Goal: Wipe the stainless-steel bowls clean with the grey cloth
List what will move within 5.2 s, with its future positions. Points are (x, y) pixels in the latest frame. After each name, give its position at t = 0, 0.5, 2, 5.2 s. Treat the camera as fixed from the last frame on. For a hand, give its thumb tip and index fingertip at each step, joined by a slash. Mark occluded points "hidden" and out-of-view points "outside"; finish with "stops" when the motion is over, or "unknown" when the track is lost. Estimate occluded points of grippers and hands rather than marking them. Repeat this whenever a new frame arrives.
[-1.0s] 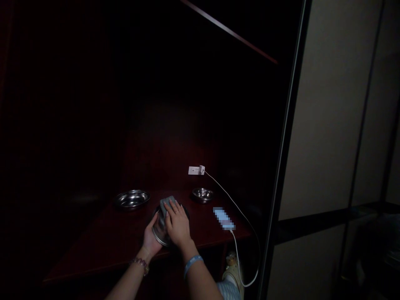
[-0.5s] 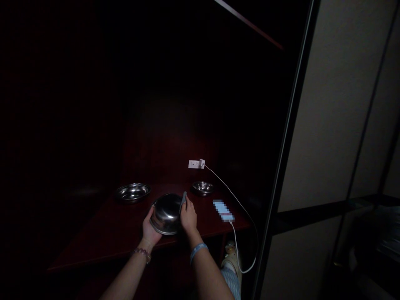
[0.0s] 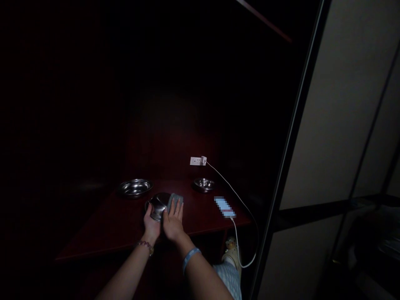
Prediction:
large stainless-steel bowl: (162, 208) (174, 208) (169, 214) (175, 210)
grey cloth: (176, 203) (166, 197) (183, 204) (181, 204)
left hand: (153, 205)/(158, 198) (160, 204)/(164, 196) (158, 207)/(162, 202) (160, 204)/(166, 198)
right hand: (164, 209)/(172, 199) (164, 207)/(160, 197) (173, 206)/(180, 200) (190, 183)/(176, 185)

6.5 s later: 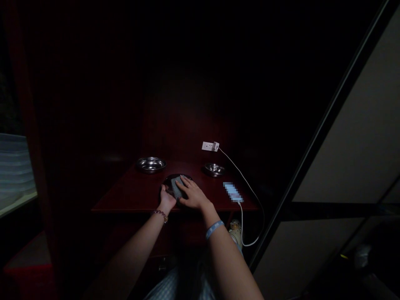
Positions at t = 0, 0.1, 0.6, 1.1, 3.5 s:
large stainless-steel bowl: (178, 188) (178, 189) (186, 184) (211, 170) (183, 176)
grey cloth: (177, 187) (180, 188) (188, 179) (226, 181) (200, 186)
left hand: (164, 184)/(171, 178) (164, 184)/(173, 178) (176, 178)/(182, 174) (186, 179)/(184, 179) (182, 182)/(183, 178)
right hand: (178, 198)/(175, 181) (181, 199)/(177, 180) (192, 182)/(186, 171) (219, 178)/(219, 175) (204, 176)/(197, 178)

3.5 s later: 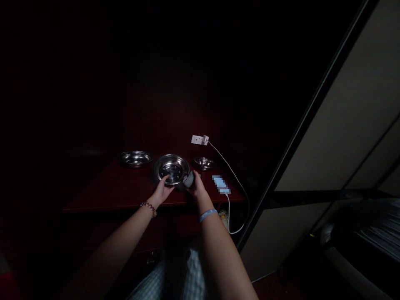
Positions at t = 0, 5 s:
large stainless-steel bowl: (171, 170) (183, 173)
right hand: (193, 170)/(186, 172) (192, 177)/(190, 185)

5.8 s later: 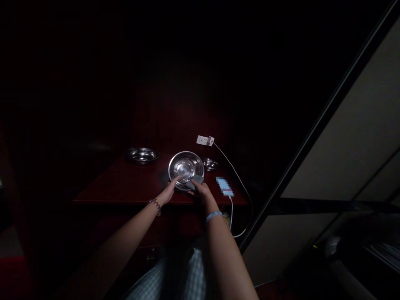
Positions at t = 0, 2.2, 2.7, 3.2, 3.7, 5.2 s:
large stainless-steel bowl: (186, 171) hidden (193, 181) (191, 178) hidden (184, 172)
grey cloth: (194, 182) (200, 169) (194, 171) (179, 183) (180, 188) (175, 176)
right hand: (190, 180)/(190, 182) (200, 174)/(203, 164) (195, 176)/(196, 167) (181, 177)/(177, 180) (182, 178)/(180, 181) (179, 177)/(178, 172)

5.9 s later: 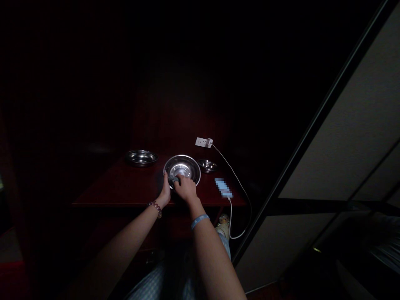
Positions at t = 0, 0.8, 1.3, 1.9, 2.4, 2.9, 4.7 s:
grey cloth: (173, 179) (170, 178) (171, 178) (173, 181) (182, 185) (190, 183) hidden
right hand: (176, 180)/(175, 177) (169, 183)/(166, 173) (170, 182)/(169, 178) (174, 181)/(174, 179) (183, 180)/(185, 181) (192, 180)/(191, 178) unknown

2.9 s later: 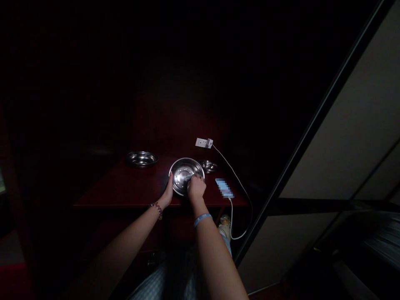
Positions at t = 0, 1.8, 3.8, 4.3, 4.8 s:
grey cloth: (191, 183) hidden (188, 181) (190, 173) (176, 177)

